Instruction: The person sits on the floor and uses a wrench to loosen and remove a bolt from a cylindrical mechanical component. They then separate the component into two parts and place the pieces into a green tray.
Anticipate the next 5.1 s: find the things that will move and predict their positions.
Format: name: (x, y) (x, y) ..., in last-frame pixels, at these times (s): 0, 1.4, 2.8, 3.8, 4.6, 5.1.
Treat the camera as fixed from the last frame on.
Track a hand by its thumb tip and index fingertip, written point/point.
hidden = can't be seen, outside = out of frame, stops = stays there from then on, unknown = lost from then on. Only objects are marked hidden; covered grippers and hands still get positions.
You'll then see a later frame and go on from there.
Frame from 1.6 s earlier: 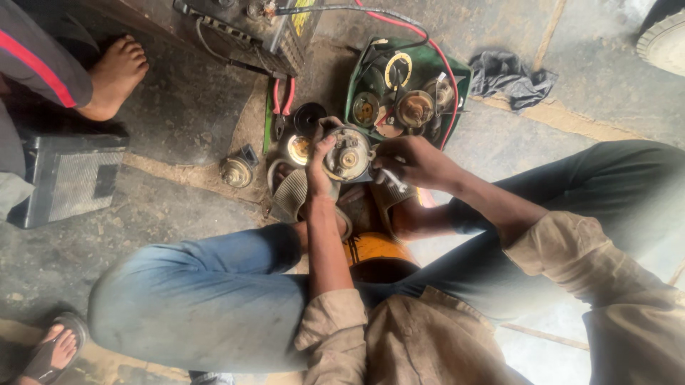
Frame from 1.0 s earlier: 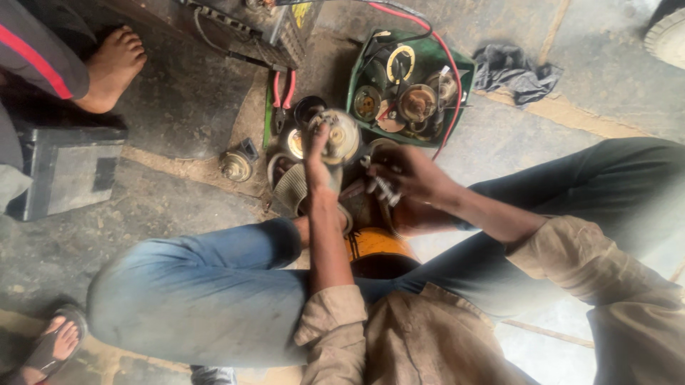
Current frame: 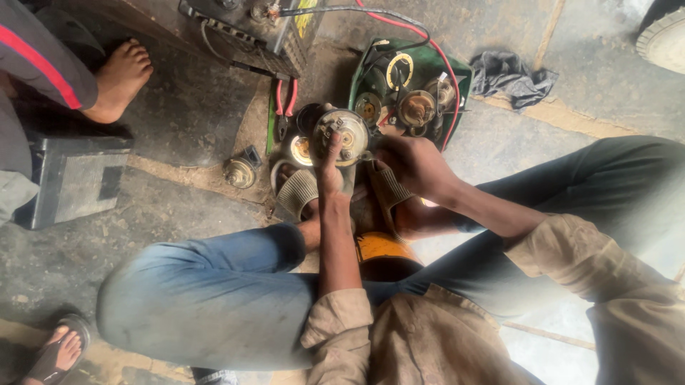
round metal horn unit: (340, 137) (339, 138) (340, 139) (371, 147) (368, 144) (370, 153)
small silver wrench: (377, 158) (374, 173) (370, 182) (393, 116) (389, 125) (385, 125)
left hand: (338, 135)/(327, 108) (339, 138)/(321, 113) (340, 138)/(320, 112) (387, 152)/(372, 126) (388, 150)/(372, 132) (385, 154)/(369, 132)
right hand: (382, 157)/(379, 152) (367, 164)/(363, 173) (364, 169)/(363, 183) (396, 135)/(397, 118) (398, 133)/(390, 121) (392, 131)/(393, 120)

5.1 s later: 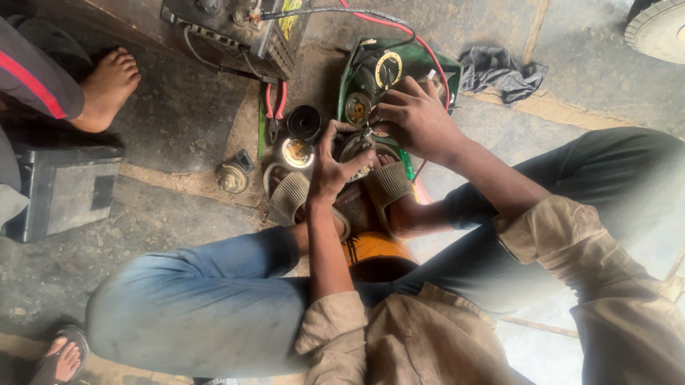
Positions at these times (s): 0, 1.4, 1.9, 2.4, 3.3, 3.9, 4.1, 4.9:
round metal horn unit: (358, 155) (356, 149) (358, 147) (360, 152) (327, 140) (335, 137) (337, 141) (346, 144)
small silver wrench: (371, 126) hidden (372, 116) (375, 126) (369, 125) (368, 129) (376, 133) (383, 157)
left hand: (372, 156)/(356, 134) (378, 147)/(364, 135) (376, 150)/(358, 130) (367, 146)/(348, 123) (313, 140)/(316, 115) (323, 138)/(322, 111) (331, 144)/(322, 117) (337, 142)/(317, 124)
right hand: (379, 132)/(379, 121) (365, 150)/(358, 149) (378, 136)/(375, 118) (373, 144)/(363, 113) (374, 140)/(368, 128) (375, 135)/(366, 126) (373, 139)/(365, 138) (377, 149)/(373, 147)

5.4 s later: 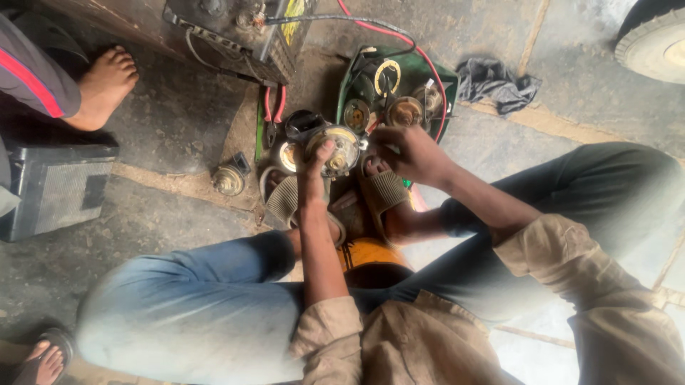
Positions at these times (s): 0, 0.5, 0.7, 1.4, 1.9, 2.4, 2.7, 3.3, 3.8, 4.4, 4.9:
round metal horn unit: (334, 150) (338, 152) (334, 149) (343, 152) (340, 154) (336, 155) (335, 156) (334, 156) (332, 160) (302, 158) (310, 131)
small silver wrench: (376, 148) (375, 144) (374, 142) (377, 146) (379, 149) (375, 143) (373, 144) (366, 138) (363, 139) (340, 143) (350, 118)
left hand: (328, 146)/(302, 134) (334, 149)/(307, 132) (327, 145)/(302, 134) (341, 145)/(312, 132) (336, 144)/(339, 134) (328, 139)/(338, 134) (326, 136)/(338, 135) (324, 137)/(335, 139) (324, 140)/(336, 145) (284, 145)/(291, 146) (298, 133)/(299, 123)
right hand: (375, 147)/(371, 147) (400, 131)/(389, 121) (380, 143)/(369, 143) (383, 138)/(385, 118) (370, 167)/(367, 151) (363, 158)/(354, 146) (363, 157)/(356, 148) (359, 149)/(354, 146) (352, 151)/(348, 147) (336, 155)/(337, 143) (338, 135)/(340, 119)

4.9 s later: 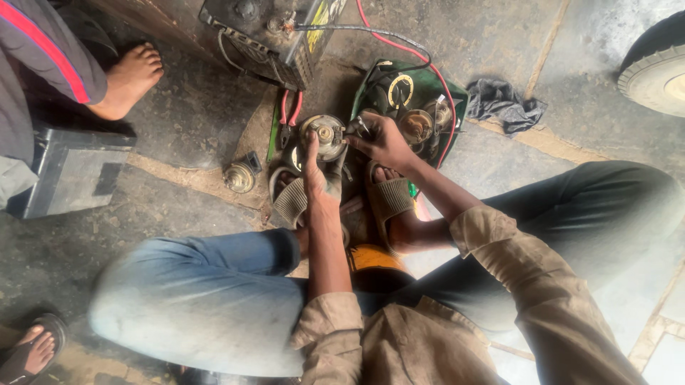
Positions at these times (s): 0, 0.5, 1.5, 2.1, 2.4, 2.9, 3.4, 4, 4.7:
small silver wrench: (363, 126) (361, 132) (360, 133) (356, 136) (356, 161) (356, 161) (366, 140) (361, 163) (363, 164)
right hand: (350, 142)/(353, 127) (351, 146)/(361, 118) (344, 143)/(341, 133) (356, 143)/(354, 152) (345, 151)/(346, 162) (346, 147)/(341, 153) (363, 139)/(360, 132) (353, 151)/(350, 153) (356, 151)/(350, 154)

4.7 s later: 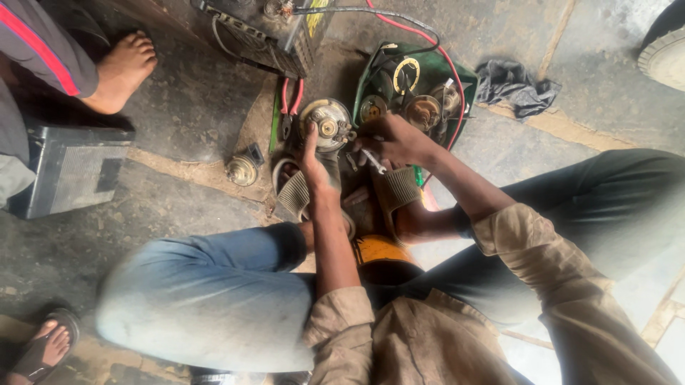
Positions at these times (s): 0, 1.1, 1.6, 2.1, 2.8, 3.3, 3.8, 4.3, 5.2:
small silver wrench: (368, 155) (371, 153) (367, 140) (379, 123) (369, 129) (366, 154) (366, 143) (367, 131) (369, 133)
right hand: (361, 142)/(355, 145) (363, 144)/(356, 143) (366, 137)/(360, 140) (372, 123)/(368, 119) (370, 125)/(368, 122) (356, 145)/(351, 142) (360, 141)/(357, 134) (348, 151)/(355, 135) (350, 147)/(354, 136)

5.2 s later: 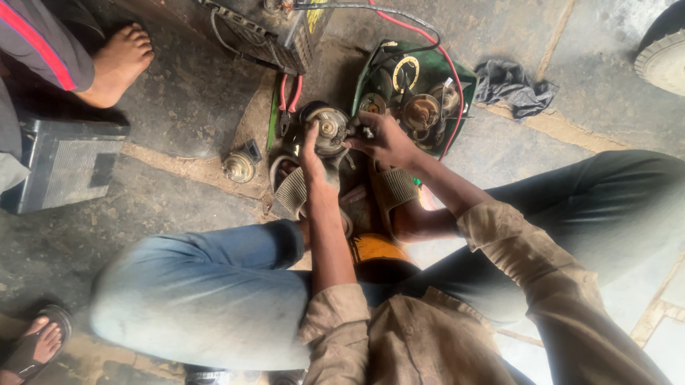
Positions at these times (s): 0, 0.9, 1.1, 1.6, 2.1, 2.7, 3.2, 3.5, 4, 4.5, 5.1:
round metal horn unit: (326, 130) (327, 143) (328, 144) (324, 151) (337, 127) (363, 134) (336, 126) (337, 131) (337, 133) (346, 136) (343, 134)
small silver wrench: (367, 132) (367, 141) (364, 142) (362, 147) (370, 133) (383, 109) (383, 133) (383, 159) (389, 160) stops
left hand: (312, 125)/(320, 124) (314, 130)/(322, 132) (317, 131)/(321, 134) (320, 134)/(321, 137) (328, 130)/(324, 134) (346, 147)/(348, 121) (327, 128)/(334, 112) (325, 131)/(321, 116) (324, 132)/(312, 123) (337, 134)/(330, 122) (332, 130)/(330, 121)
right hand: (348, 146)/(353, 134) (348, 151)/(346, 146) (346, 158)/(347, 149) (349, 160)/(345, 155) (356, 126)/(362, 117) (378, 124)/(371, 96) (381, 131)/(377, 136) (379, 143)/(372, 148) (379, 149)/(376, 157) (395, 123)/(387, 120) (382, 149)/(379, 156)

